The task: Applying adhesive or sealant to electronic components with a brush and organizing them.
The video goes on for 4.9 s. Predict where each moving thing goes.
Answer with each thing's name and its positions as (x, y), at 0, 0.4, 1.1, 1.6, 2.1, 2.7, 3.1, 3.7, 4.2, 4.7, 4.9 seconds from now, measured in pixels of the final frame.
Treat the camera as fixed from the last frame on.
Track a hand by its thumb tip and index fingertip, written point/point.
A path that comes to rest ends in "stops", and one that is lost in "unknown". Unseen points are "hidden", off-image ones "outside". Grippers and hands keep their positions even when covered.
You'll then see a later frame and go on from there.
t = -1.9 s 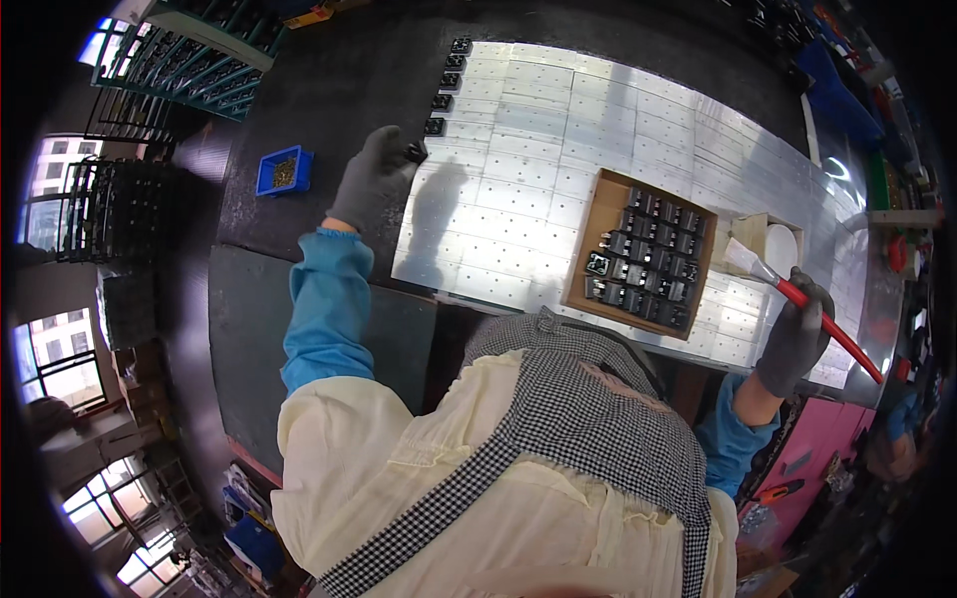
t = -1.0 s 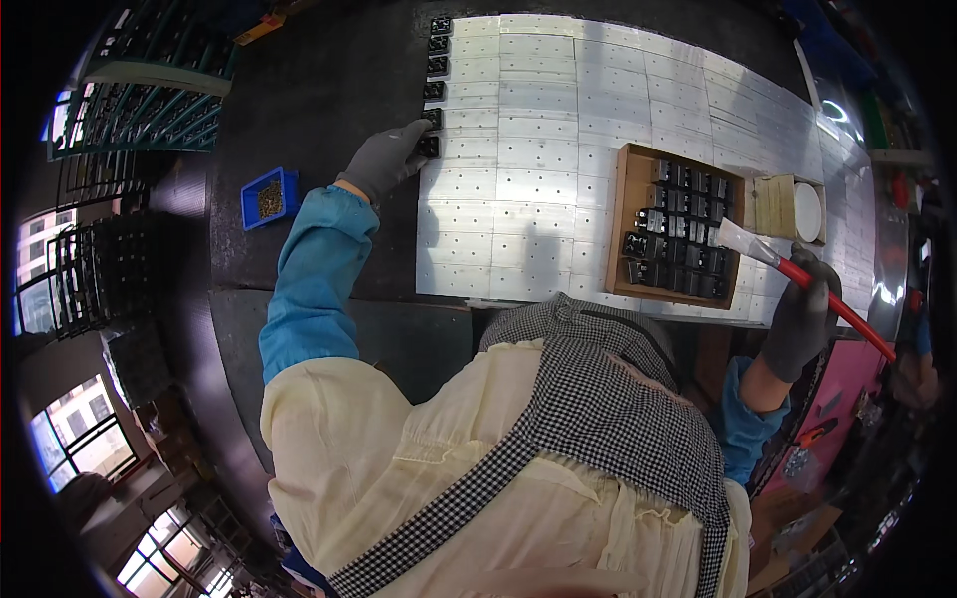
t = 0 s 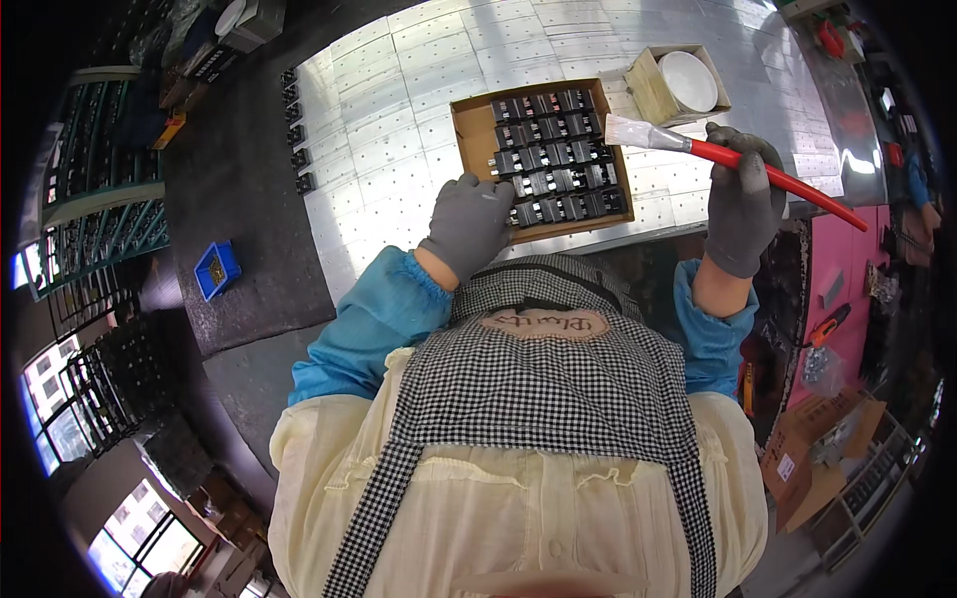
red-handled brush: (737, 160) (768, 154) (722, 133) (760, 132) (720, 90) (703, 81) (717, 73) (704, 99) (703, 88) (637, 87) (597, 97)
black square electronic component: hidden (501, 192) (532, 145) (558, 144) (560, 164) (564, 174) (554, 169) (539, 156) (540, 169) (354, 229) (277, 235)
left hand: (508, 231)/(505, 197) (488, 221)/(487, 187) (505, 153)/(538, 151) (527, 141)/(563, 144) (527, 153)/(562, 160) (530, 159)/(568, 169) (513, 156)/(558, 162) (498, 148)/(546, 150) (502, 159)/(547, 160) (345, 231)/(340, 194) (285, 245)/(257, 216)
right hand: (749, 154)/(733, 131) (778, 149)/(767, 129) (704, 103)/(705, 86) (733, 131)/(724, 102) (669, 106)/(652, 89) (659, 87)/(639, 86) (675, 80)/(657, 77) (671, 102)/(651, 91) (666, 95)/(645, 83) (629, 76)/(612, 68) (589, 83)/(577, 72)

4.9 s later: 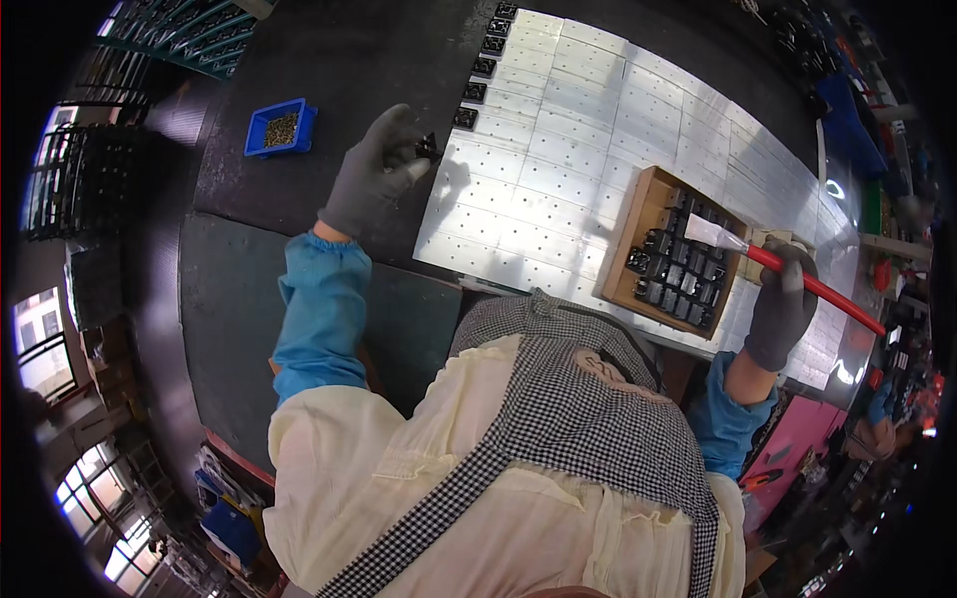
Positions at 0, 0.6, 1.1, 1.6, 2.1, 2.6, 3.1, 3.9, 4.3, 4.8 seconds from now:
red-handled brush: (787, 269) (765, 275) (757, 258) (797, 286) (808, 333) (821, 331) (825, 326) (792, 315) (787, 295) (857, 358)
black square electronic component: (426, 148) (461, 149) stops
black square electronic component: (639, 260) (639, 260) (639, 260) (639, 260) (639, 260) (633, 255) (660, 257) (764, 278) (757, 280) (728, 257)
left hand: (430, 165)/(417, 111) (450, 159)/(472, 116) (452, 161)/(470, 119) (483, 165)/(499, 107) (624, 266)/(667, 219) (615, 253)/(654, 220) (656, 284)/(661, 206) (756, 305)/(754, 231) (757, 245)/(748, 262) (730, 246)/(733, 255)
right hand: (793, 261)/(783, 242) (771, 269)/(763, 249) (762, 248)/(753, 230) (809, 284)/(800, 262) (819, 335)/(814, 316) (831, 332)/(825, 314) (835, 328)/(830, 309) (763, 313)/(799, 281) (757, 299)/(786, 292) (850, 343)/(855, 317)

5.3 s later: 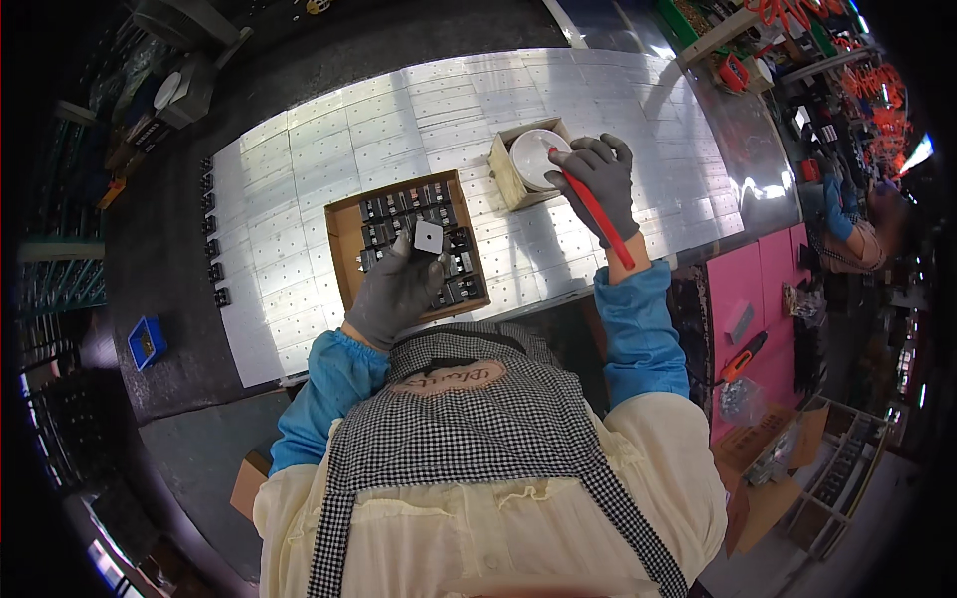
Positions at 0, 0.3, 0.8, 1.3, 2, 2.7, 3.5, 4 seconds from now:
red-handled brush: (586, 199) (591, 208) (576, 208) (564, 199) (568, 190) (556, 195) (540, 207) (530, 207)
black square electronic component: (428, 238) (429, 234) (431, 242) (432, 259) (430, 259) (416, 248) (407, 247) (224, 314)
left hand: (398, 234)/(434, 234) (400, 233)/(432, 230) (398, 232)/(437, 235) (402, 245)/(439, 250) (399, 242)/(433, 245) (389, 240)/(422, 242) (382, 238)/(413, 235) (218, 319)/(217, 290)
right hand: (553, 175)/(556, 157) (561, 184)/(567, 165) (521, 231)/(510, 211) (501, 224)/(496, 212) (501, 216)/(499, 203) (517, 201)/(506, 193) (506, 215)/(495, 206) (522, 194)/(511, 184)

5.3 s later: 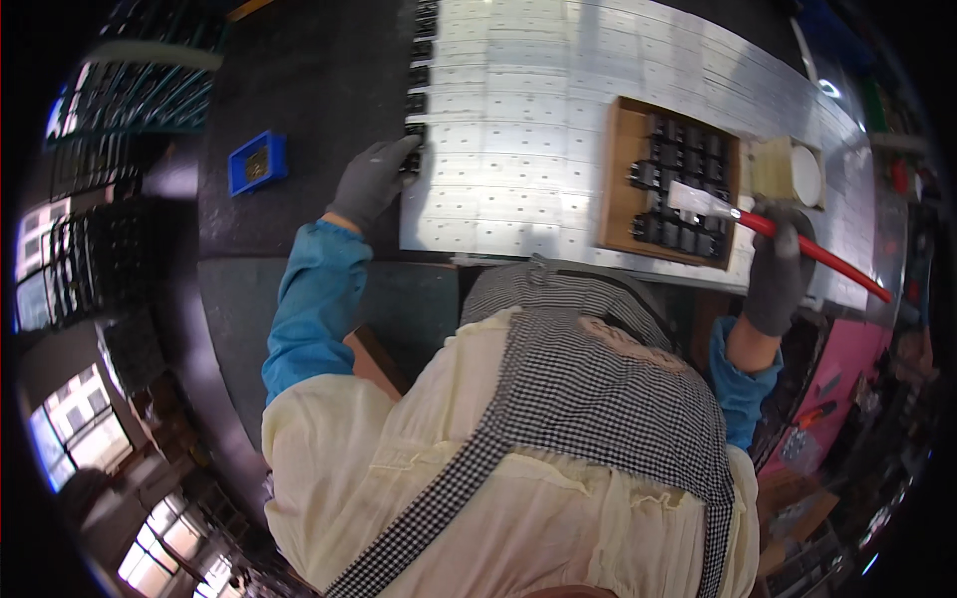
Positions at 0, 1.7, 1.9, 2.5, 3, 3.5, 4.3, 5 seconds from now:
red-handled brush: (782, 235) (823, 231) (831, 234) (859, 232) (860, 219) (850, 211) (848, 217) (832, 216)
black square electronic component: (643, 175) (684, 175) (694, 170) (715, 177) (717, 198) (721, 208) (704, 183) (711, 184)
left hand: (408, 177)/(418, 140) (692, 187)/(677, 140) (701, 165)/(695, 150) (696, 164)/(718, 179) (699, 175)/(720, 195) (705, 185)/(722, 202) (683, 161)/(703, 180) (684, 160)/(709, 177)
right hand: (784, 222)/(772, 202) (807, 194)/(814, 181) (820, 208)/(829, 197) (848, 225)/(838, 198) (833, 204)/(821, 190) (827, 203)/(817, 188) (836, 202)/(823, 187) (818, 206)/(806, 188)

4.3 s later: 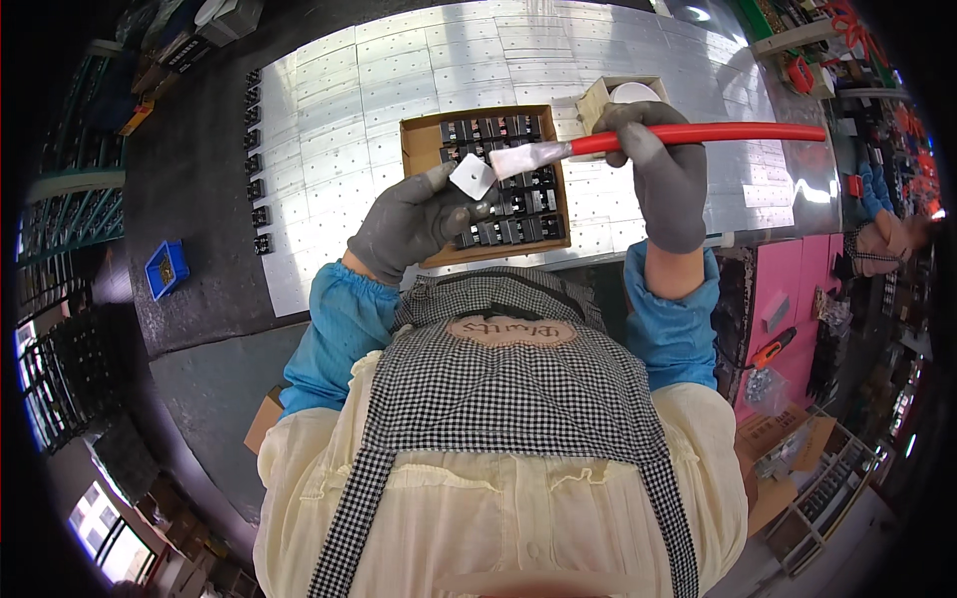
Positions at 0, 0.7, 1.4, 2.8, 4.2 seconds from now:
red-handled brush: (655, 135) (630, 144) (619, 148) (576, 154) (651, 166)
black square electronic component: (473, 176) (473, 176) (466, 182) (269, 271) (270, 271)
left hand: (441, 166)/(482, 172) (439, 165)/(483, 167) (431, 174)/(480, 173) (272, 280)/(265, 250) (432, 249)/(427, 193)
right hand: (624, 126)/(607, 117) (598, 143)/(584, 128) (607, 140)/(589, 127) (570, 144)/(568, 130) (652, 156)/(637, 141)

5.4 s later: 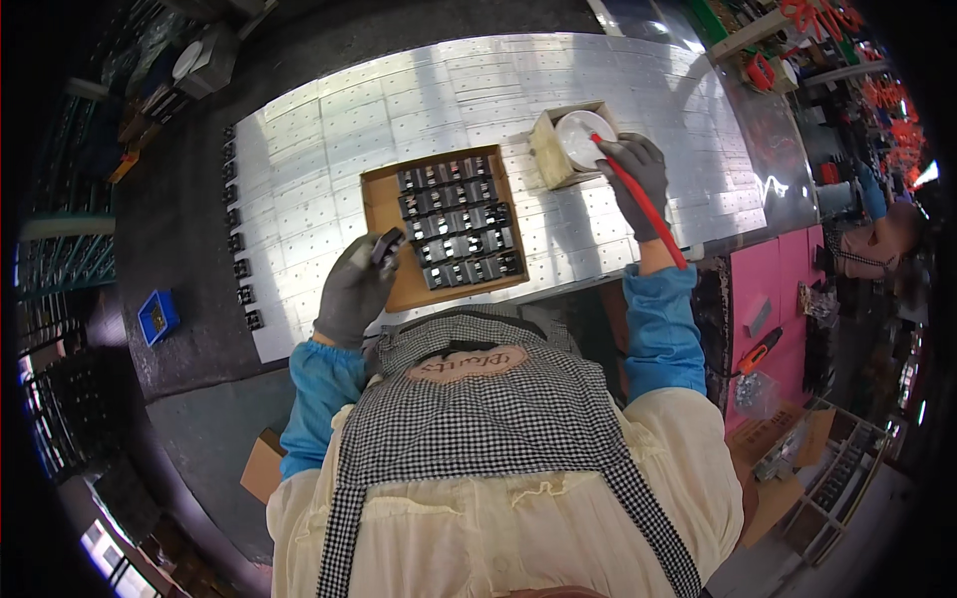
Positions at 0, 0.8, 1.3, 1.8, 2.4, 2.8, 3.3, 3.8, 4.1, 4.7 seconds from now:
red-handled brush: (630, 185) (552, 197) (466, 202) (442, 197) (433, 211) (464, 198) (445, 203) (444, 205) (459, 192) (451, 205)
black square electronic component: (387, 245) (388, 241) (378, 256) (360, 265) (360, 263) (359, 253) (361, 259) (350, 260) (345, 263) (351, 268)
left hand: (364, 251)/(391, 228) (371, 237)/(399, 218) (347, 246)/(391, 246) (328, 255)/(377, 250) (328, 253)/(372, 251) (330, 247)/(372, 241) (336, 252)/(374, 249) (325, 252)/(366, 250) (319, 252)/(361, 252) (327, 260)/(362, 254)
right hand: (601, 164)/(604, 144) (529, 203)/(526, 169) (423, 223)/(420, 206) (395, 209)/(393, 202) (382, 228)/(381, 215) (421, 202)/(420, 189) (409, 212)/(407, 199) (409, 215)/(404, 203) (428, 197)/(422, 187) (423, 216)/(416, 207)

